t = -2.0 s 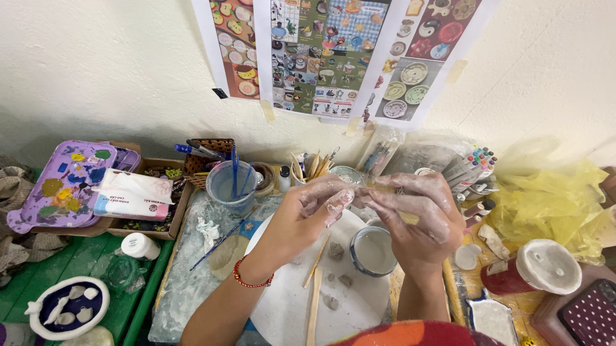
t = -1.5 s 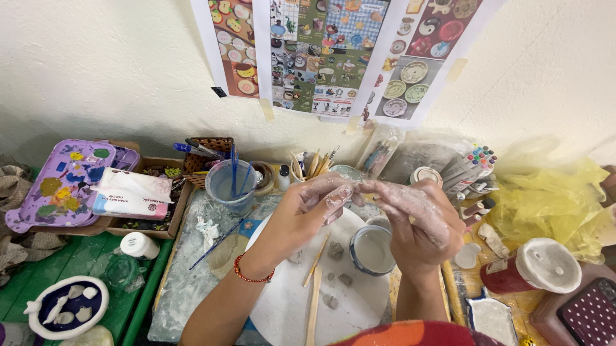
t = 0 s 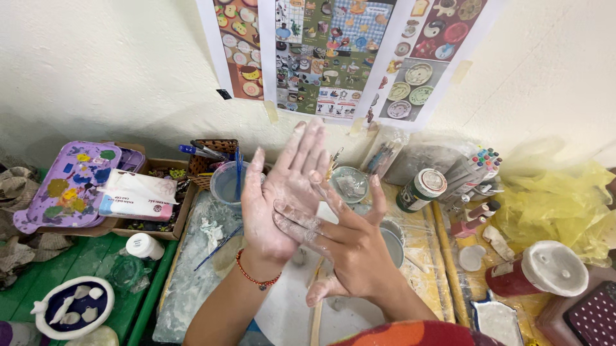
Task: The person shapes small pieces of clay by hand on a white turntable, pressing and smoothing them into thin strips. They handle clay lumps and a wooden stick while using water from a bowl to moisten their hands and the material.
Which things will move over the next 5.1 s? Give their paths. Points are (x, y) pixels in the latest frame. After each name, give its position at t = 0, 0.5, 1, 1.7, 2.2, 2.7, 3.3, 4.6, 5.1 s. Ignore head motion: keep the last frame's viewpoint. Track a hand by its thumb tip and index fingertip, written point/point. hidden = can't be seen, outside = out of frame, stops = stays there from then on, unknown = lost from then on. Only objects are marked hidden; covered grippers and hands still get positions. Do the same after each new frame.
small grey clay piece: hidden (291, 201) hidden hidden hidden (357, 198) (347, 204) (353, 207) (357, 211)
left hand: (256, 152)/(306, 122) (247, 146)/(295, 122) (247, 151)/(291, 120) (267, 158)/(306, 134) (275, 159)/(314, 131) (349, 205)/(358, 195) (342, 216)/(343, 204) (343, 214)/(346, 211) (346, 223)/(348, 218)
right hand: (303, 303)/(288, 225) (311, 283)/(293, 200) (300, 293)/(282, 212) (299, 252)/(294, 200) (301, 216)/(298, 194) (352, 204)/(366, 198) (350, 216)/(358, 205) (353, 216)/(359, 209) (358, 231)/(368, 221)

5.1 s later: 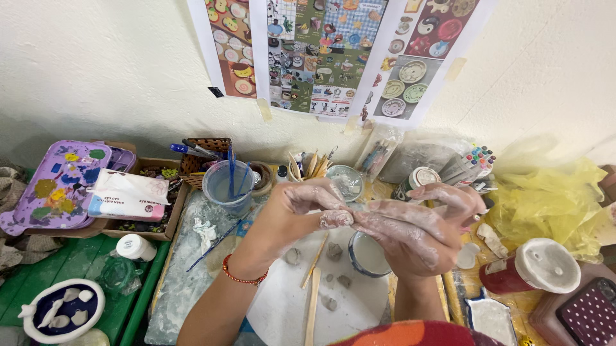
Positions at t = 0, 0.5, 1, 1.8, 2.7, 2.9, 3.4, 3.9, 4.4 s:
small grey clay piece: (354, 209) (353, 207) (356, 208) (364, 231) (357, 210) (356, 207) (356, 213) (359, 213) (357, 207)
left hand: (343, 220)/(346, 216) (345, 220)/(347, 214) (345, 219)/(348, 217) (343, 238)/(363, 180) (346, 219)/(356, 210) (345, 220)/(351, 213) (346, 228)/(350, 216) (346, 224)/(350, 210) (345, 222)/(350, 206)
right hand: (355, 228)/(366, 218) (351, 223)/(361, 214) (356, 226)/(367, 215) (363, 242)/(372, 229) (354, 224)/(365, 215) (355, 223)/(368, 211) (358, 224)/(369, 216) (360, 218)/(371, 215) (360, 209)/(374, 208)

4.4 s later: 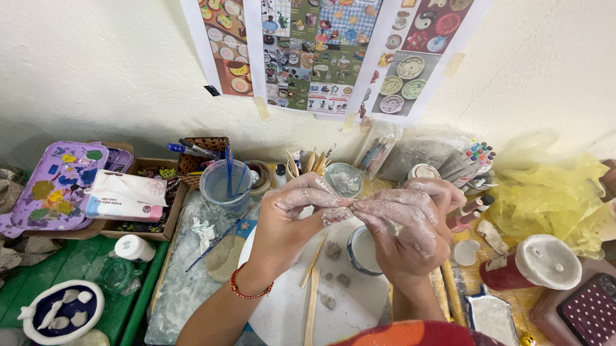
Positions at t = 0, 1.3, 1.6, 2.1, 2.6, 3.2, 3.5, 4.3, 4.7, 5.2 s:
small grey clay piece: (353, 205) (353, 208) (355, 209) (353, 207) (350, 205) (355, 208) (356, 212) (355, 230) (359, 216) (345, 196)
left hand: (341, 220)/(346, 204) (346, 219)/(349, 212) (347, 220)/(347, 216) (346, 220)/(346, 215) (344, 220)/(344, 214) (344, 220)/(344, 214) (344, 218)/(346, 215) (353, 230)/(353, 223) (349, 228)/(354, 213) (336, 200)/(340, 196)
right hand: (356, 207)/(369, 206) (358, 219)/(367, 214) (358, 216)/(368, 214) (355, 219)/(370, 211) (358, 212)/(367, 208) (356, 215)/(371, 206) (357, 219)/(370, 210) (353, 235)/(367, 223) (359, 220)/(375, 212) (364, 234)/(372, 220)

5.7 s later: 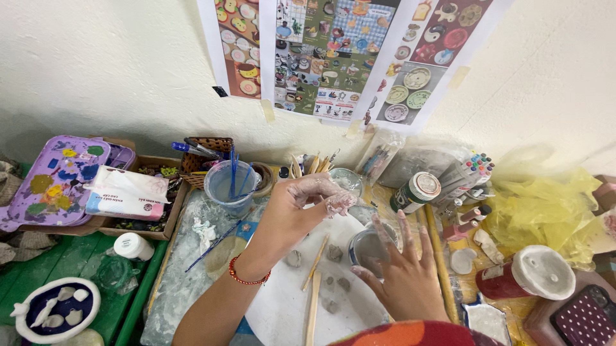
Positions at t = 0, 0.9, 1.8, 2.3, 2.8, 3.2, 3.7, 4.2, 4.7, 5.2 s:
small grey clay piece: (350, 201) (357, 203) (367, 218) (369, 215) (386, 229) (398, 247) (342, 303) (346, 302) (346, 295) (345, 275)
left hand: (345, 206)/(351, 201) (345, 210)/(350, 210) (360, 233)/(365, 225) (358, 229)/(363, 219) (368, 238)/(379, 228) (381, 255)/(385, 247) (338, 314)/(338, 304) (340, 314)/(338, 303) (342, 302)/(340, 293) (334, 290)/(332, 278)
right hand: (354, 272)/(362, 254) (364, 217)/(374, 207) (364, 234)/(377, 219) (376, 228)/(381, 214) (394, 241)/(409, 222) (406, 253)/(417, 235) (371, 297)/(371, 282) (373, 292)/(372, 280) (367, 290)/(369, 275) (364, 285)/(363, 262)

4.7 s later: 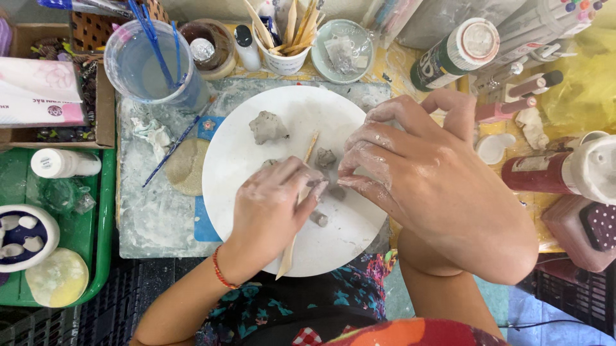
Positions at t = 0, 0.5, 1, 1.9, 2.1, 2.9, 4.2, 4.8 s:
small grey clay piece: (322, 183) (317, 166) (312, 161) (311, 154) (322, 163) (363, 125) hidden hidden
left hand: (318, 191)/(315, 181) (306, 183)/(303, 168) (311, 175)/(305, 164) (310, 171)/(307, 158) (314, 172)/(310, 158) (341, 144)/(346, 129) (311, 113)/(299, 108) (331, 132)/(333, 119)
right hand: (346, 186)/(349, 167) (341, 183)/(339, 153) (338, 181)/(334, 153) (336, 177)/(325, 145) (343, 172)/(345, 147) (367, 158)/(388, 110) (368, 182)/(326, 119) (354, 124)/(353, 104)

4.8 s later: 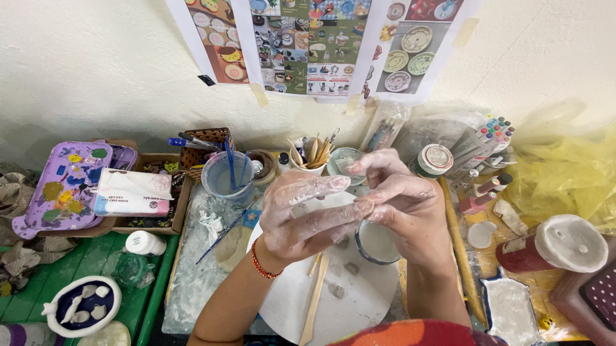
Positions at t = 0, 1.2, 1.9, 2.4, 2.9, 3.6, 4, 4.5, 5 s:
small grey clay piece: hidden hidden hidden hidden (351, 170) hidden hidden (346, 229) (323, 236)
left hand: (356, 220)/(357, 210) (337, 196)/(329, 181) (336, 199)/(343, 183) (340, 195)/(340, 183) (347, 190)/(355, 173) (346, 194)/(345, 179) (349, 197)/(352, 183) (342, 238)/(338, 225) (314, 255)/(316, 251)
right hand: (370, 215)/(369, 203) (344, 221)/(337, 185) (348, 203)/(351, 191) (346, 212)/(345, 184) (360, 189)/(357, 179) (359, 195)/(350, 186) (364, 204)/(369, 190) (366, 249)/(361, 228) (365, 254)/(358, 232)

